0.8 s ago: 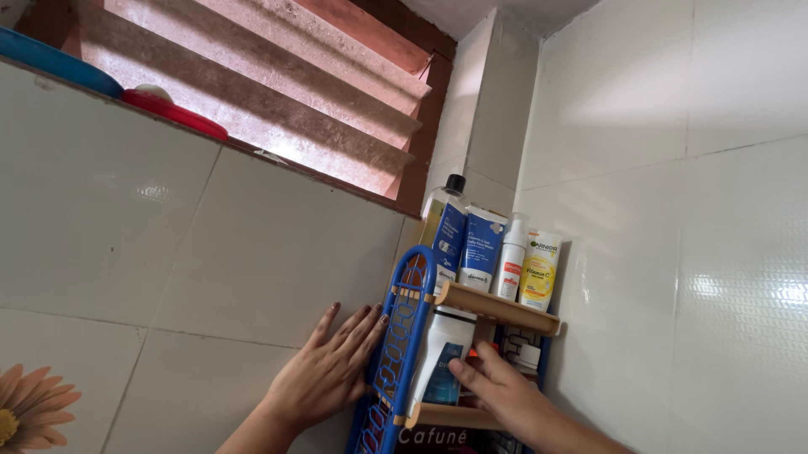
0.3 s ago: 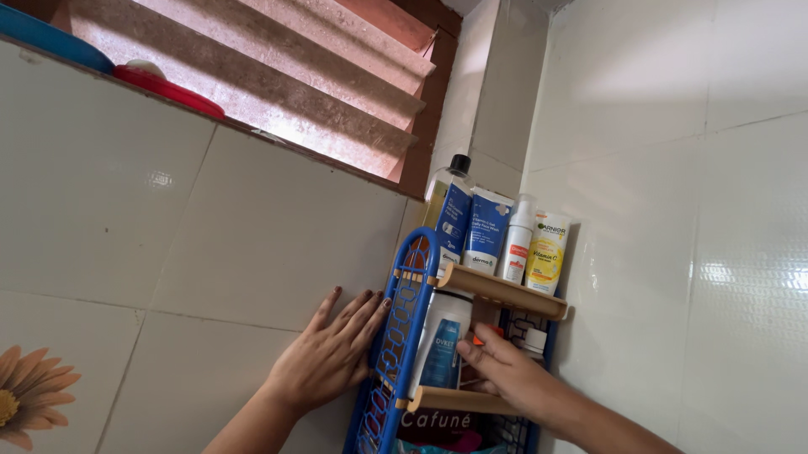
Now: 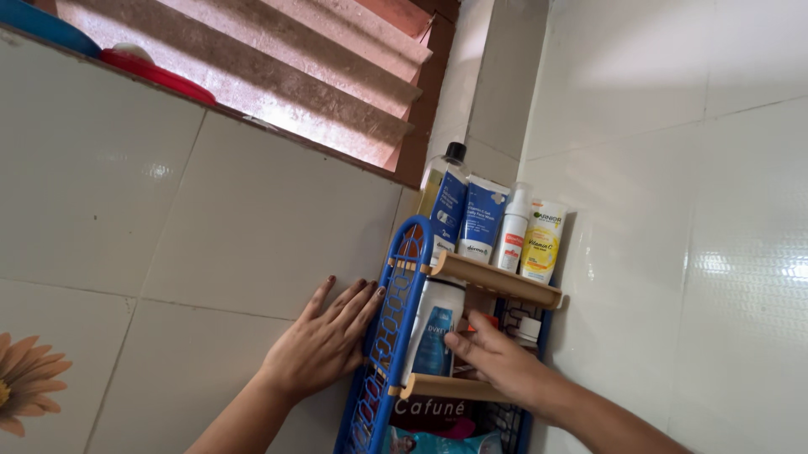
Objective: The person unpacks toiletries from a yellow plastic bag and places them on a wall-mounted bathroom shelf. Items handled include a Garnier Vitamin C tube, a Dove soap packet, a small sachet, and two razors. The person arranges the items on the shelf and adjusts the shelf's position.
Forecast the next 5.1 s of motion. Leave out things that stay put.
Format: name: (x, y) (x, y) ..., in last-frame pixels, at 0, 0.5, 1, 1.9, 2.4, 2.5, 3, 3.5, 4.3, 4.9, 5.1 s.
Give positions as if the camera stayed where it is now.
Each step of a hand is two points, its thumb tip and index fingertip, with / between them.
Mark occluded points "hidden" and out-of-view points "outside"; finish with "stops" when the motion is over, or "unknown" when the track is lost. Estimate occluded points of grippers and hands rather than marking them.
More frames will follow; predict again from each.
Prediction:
brown Dettol bottle with white cap: (525, 338) (525, 338) (526, 347) (527, 362) (492, 351) (490, 350) (483, 348) (476, 346) stops
small clear bottle with orange cap: (473, 343) (472, 354) (489, 354) (489, 354) (489, 354) (489, 354) (498, 353) (506, 352) (501, 350) stops
left hand: (365, 342)/(375, 288) (365, 344)/(375, 290) (364, 345)/(376, 293) (378, 353)/(382, 295) (375, 349)/(381, 292) stops
right hand: (451, 332)/(449, 322) (458, 316)/(450, 306) (474, 317)/(479, 294) (533, 332)/(538, 325) (496, 313)/(496, 311) (487, 315)/(494, 313) (486, 351)/(479, 334) (480, 346)/(475, 335) (482, 341)/(480, 326) (482, 342)/(474, 327) (477, 340)/(471, 330)

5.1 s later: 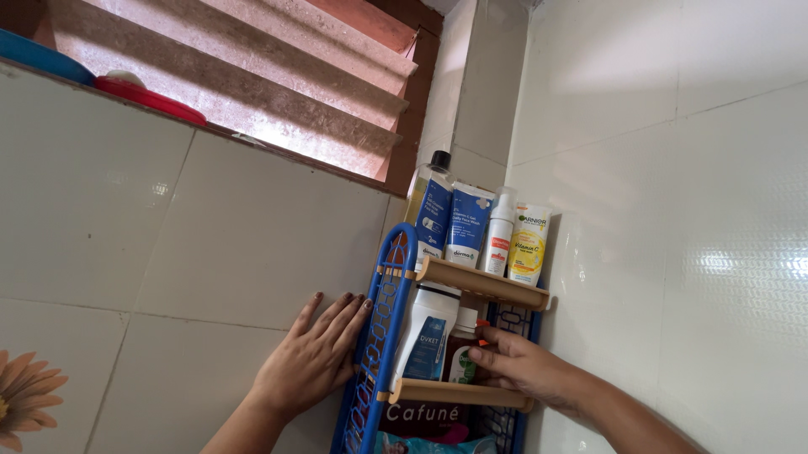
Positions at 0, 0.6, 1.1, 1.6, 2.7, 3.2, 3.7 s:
right hand: (466, 345)/(463, 336) (497, 293)/(504, 290) (466, 316)/(455, 292) (463, 317)/(455, 295) (464, 358)/(486, 326) (464, 356)/(478, 325) (467, 359)/(477, 327)

